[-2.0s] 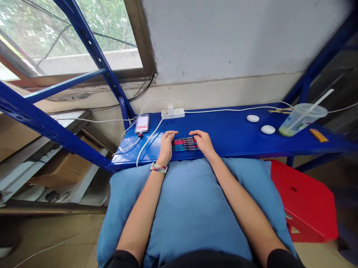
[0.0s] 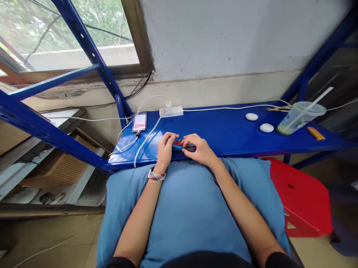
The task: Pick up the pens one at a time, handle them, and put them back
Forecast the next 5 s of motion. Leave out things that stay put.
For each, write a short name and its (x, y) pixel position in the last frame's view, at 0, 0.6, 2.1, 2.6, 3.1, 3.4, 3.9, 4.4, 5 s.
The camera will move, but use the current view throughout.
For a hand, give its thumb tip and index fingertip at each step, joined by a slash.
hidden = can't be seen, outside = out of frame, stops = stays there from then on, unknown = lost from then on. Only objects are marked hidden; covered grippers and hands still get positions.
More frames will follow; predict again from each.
light blue pen: (183, 148) (186, 138) (188, 132) (187, 134) (188, 131) (186, 132) (186, 128) (187, 126) (186, 130)
left hand: (175, 135)/(179, 138) (179, 139)/(180, 138) (178, 134)/(181, 133) (176, 130)/(177, 140) (178, 134)/(176, 132) (171, 129)/(171, 145) (171, 131)/(171, 127) (169, 129)/(169, 128) (172, 129)/(173, 137)
right hand: (184, 150)/(184, 150) (196, 134)/(196, 136) (201, 132)/(201, 132) (199, 132)/(200, 132) (201, 130)/(201, 130) (201, 129)/(201, 128) (204, 126)/(204, 126) (206, 126)/(206, 124) (202, 128)/(202, 126)

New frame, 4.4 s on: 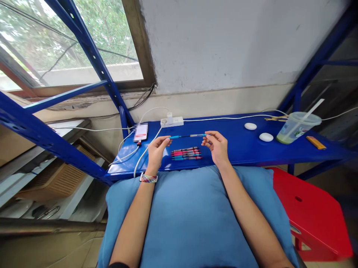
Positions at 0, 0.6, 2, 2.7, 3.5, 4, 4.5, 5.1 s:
left hand: (169, 139)/(170, 138) (172, 139)/(173, 146) (178, 143)/(177, 141) stops
right hand: (206, 135)/(206, 134) (202, 137)/(202, 136) (200, 141)/(200, 140) (203, 137)/(200, 134) (204, 138)/(202, 136) stops

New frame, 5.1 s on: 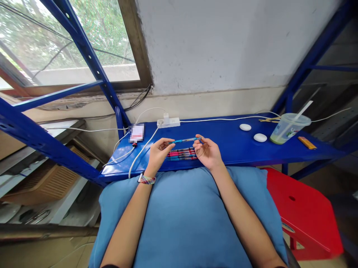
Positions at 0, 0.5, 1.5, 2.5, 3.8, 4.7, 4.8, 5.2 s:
light blue pen: (185, 140) (183, 141) (182, 148) stops
blue pen with red end: (183, 159) (183, 159) (183, 159) (183, 159) (182, 161) (182, 144) stops
left hand: (176, 144)/(174, 142) (173, 144)/(173, 141) (170, 147)/(173, 146) (170, 142)/(175, 141) (169, 145)/(171, 145) (173, 142)/(174, 150) (171, 141)/(171, 154) (170, 139)/(173, 147)
right hand: (200, 139)/(199, 134) (195, 140)/(192, 139) (193, 146)/(189, 143) (192, 145)/(187, 139) (186, 162)/(185, 162) (191, 142)/(191, 142) stops

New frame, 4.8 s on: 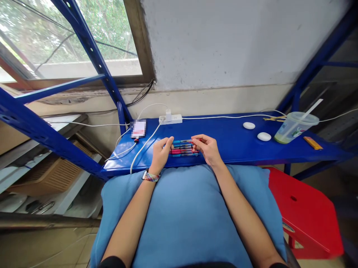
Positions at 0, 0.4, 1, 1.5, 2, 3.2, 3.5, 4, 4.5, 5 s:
left hand: (173, 137)/(172, 150) (172, 136)/(175, 144) (172, 136)/(172, 146) (170, 137)/(170, 135) (169, 136)/(170, 135) (174, 139)/(173, 146) (173, 138)/(172, 147) (176, 139)/(174, 142) (176, 140)/(174, 135) (178, 143)/(178, 144)
right hand: (192, 140)/(192, 139) (194, 140)/(193, 137) (197, 138)/(197, 135) (203, 135)/(203, 134) (205, 134)/(205, 135) (196, 137)/(198, 142) (195, 137)/(196, 140) (195, 136)/(196, 140) stops

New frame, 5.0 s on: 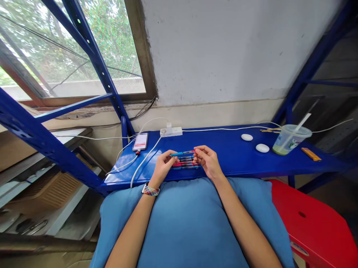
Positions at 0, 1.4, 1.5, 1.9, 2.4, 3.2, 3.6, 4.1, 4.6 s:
left hand: (179, 156)/(179, 157) (178, 154)/(176, 151) (178, 154)/(176, 152) (177, 153)/(176, 151) (178, 154)/(176, 152) (179, 154)/(177, 152) (178, 153)/(177, 152) (178, 153)/(176, 150) (174, 154)/(176, 153)

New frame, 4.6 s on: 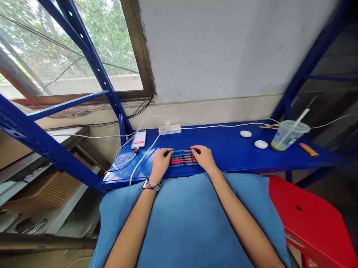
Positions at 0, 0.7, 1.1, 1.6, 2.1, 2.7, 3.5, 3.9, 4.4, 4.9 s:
blue pen with clear barrel: (183, 165) (183, 165) (183, 165) (183, 165) (183, 165) (183, 165) (183, 165) (183, 165) (186, 159) (185, 150)
left hand: (172, 152)/(174, 151) (172, 155)/(176, 155) (172, 156)/(175, 156) (174, 156)/(176, 157) (176, 155)/(176, 156) (177, 157)/(176, 157) (173, 153)/(176, 156) (173, 151)/(175, 155) (176, 151)/(180, 156) (175, 151)/(176, 150)
right hand: (193, 149)/(189, 148) (193, 154)/(188, 153) (193, 155)/(189, 155) (194, 155)/(189, 155) (193, 155)/(190, 155) (193, 156)/(190, 155) (184, 167)/(184, 169) (186, 170)/(184, 169) (187, 161)/(185, 161) (194, 147)/(191, 149)

